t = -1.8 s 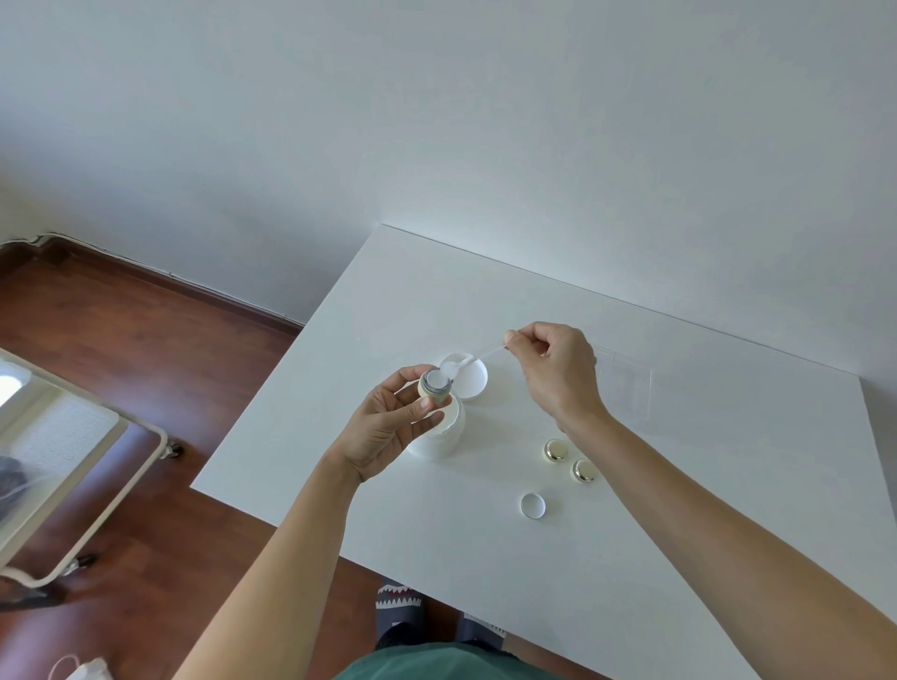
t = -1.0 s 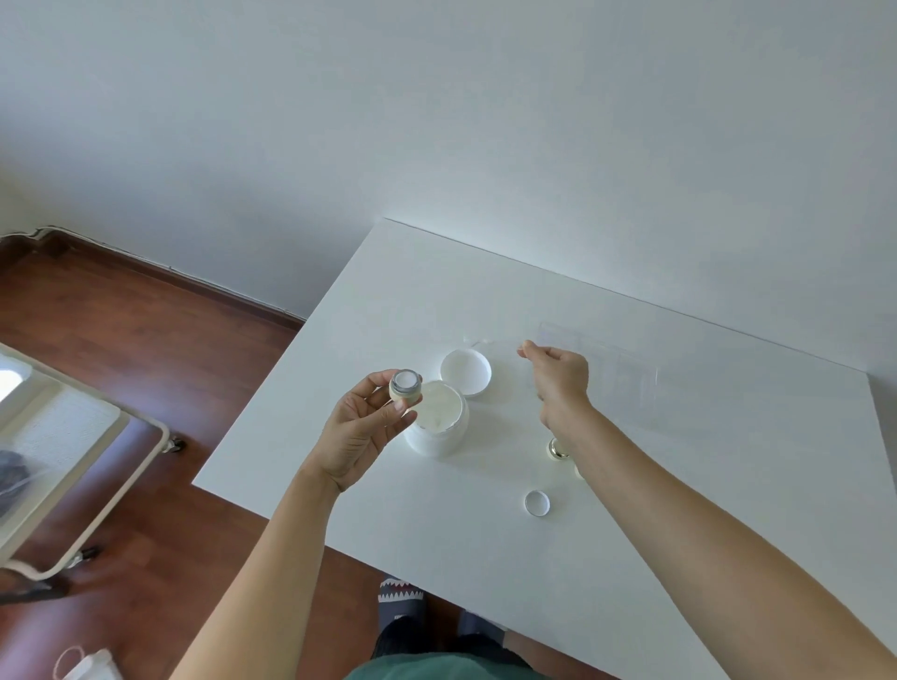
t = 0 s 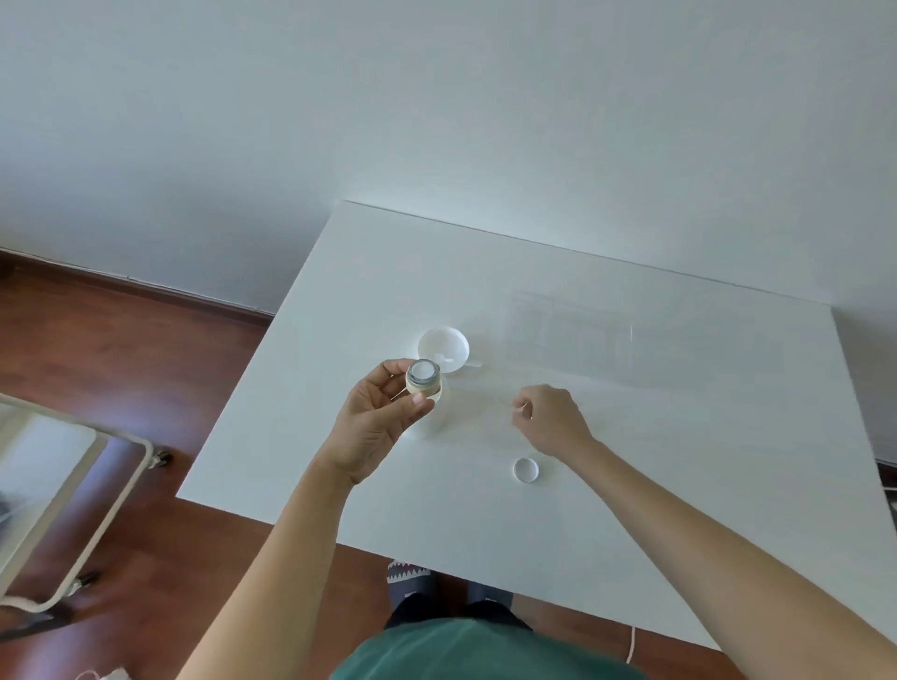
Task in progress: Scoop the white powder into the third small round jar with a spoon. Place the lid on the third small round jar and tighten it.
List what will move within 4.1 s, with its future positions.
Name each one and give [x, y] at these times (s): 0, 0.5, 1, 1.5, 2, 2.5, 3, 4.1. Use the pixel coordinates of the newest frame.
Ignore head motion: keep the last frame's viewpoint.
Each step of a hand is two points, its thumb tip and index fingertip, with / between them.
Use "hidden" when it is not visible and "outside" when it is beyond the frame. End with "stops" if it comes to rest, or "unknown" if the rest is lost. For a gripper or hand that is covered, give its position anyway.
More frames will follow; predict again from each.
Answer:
small round jar: [423, 377] [488, 386] [536, 374] [559, 373] [561, 373] [559, 370] [557, 369] [574, 376]
small gold jar lid: [526, 470] [527, 465] [611, 366] [586, 369] [583, 374] [582, 369] [581, 368] [601, 373]
left hand: [420, 399]/[420, 370] [486, 406]/[488, 377] [540, 397]/[533, 368] [570, 401]/[560, 371] [571, 397]/[561, 370] [570, 395]/[557, 369] [569, 394]/[556, 365] [582, 403]/[568, 376]
right hand: [518, 414]/[521, 414] [528, 457]/[523, 448] [567, 356]/[584, 357] [567, 383]/[567, 355] [556, 346]/[590, 381] [563, 342]/[602, 375] [561, 365]/[570, 365] [572, 370]/[582, 376]

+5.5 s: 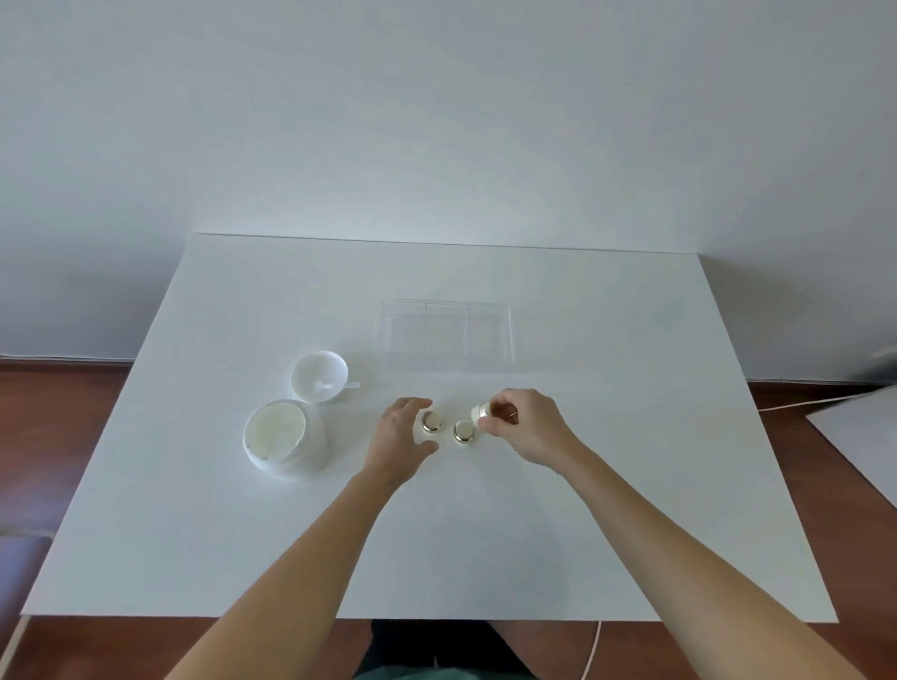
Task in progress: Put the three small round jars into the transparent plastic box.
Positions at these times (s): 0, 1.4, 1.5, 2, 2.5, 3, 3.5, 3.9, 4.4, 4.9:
small round jar: [484, 415] [429, 308] [429, 307] [432, 304] [402, 316] [392, 320] stops
small gold jar lid: [491, 411] [432, 306] [431, 305] [434, 302] [401, 314] [392, 318] stops
small round jar with gold lid: [432, 423] [398, 335] [399, 338] stops
small round jar with gold lid: [462, 432] [462, 432] [462, 432] [462, 432] [462, 432] [462, 432] [462, 432] [463, 430] [435, 340] [412, 323]
left hand: [433, 445]/[429, 405] [399, 340]/[406, 324] [400, 343]/[408, 326] [400, 331]/[404, 313] [398, 357]/[395, 291] [396, 359]/[393, 292] [396, 358]/[391, 291] [396, 358]/[386, 292] stops
right hand: [481, 420]/[489, 416] [424, 313]/[432, 312] [423, 312]/[432, 310] [427, 310]/[435, 304] [404, 318]/[403, 305] [405, 319]/[399, 317] [450, 338]/[441, 336] [456, 446]/[453, 419] [432, 349]/[432, 338] [414, 320]/[413, 318]

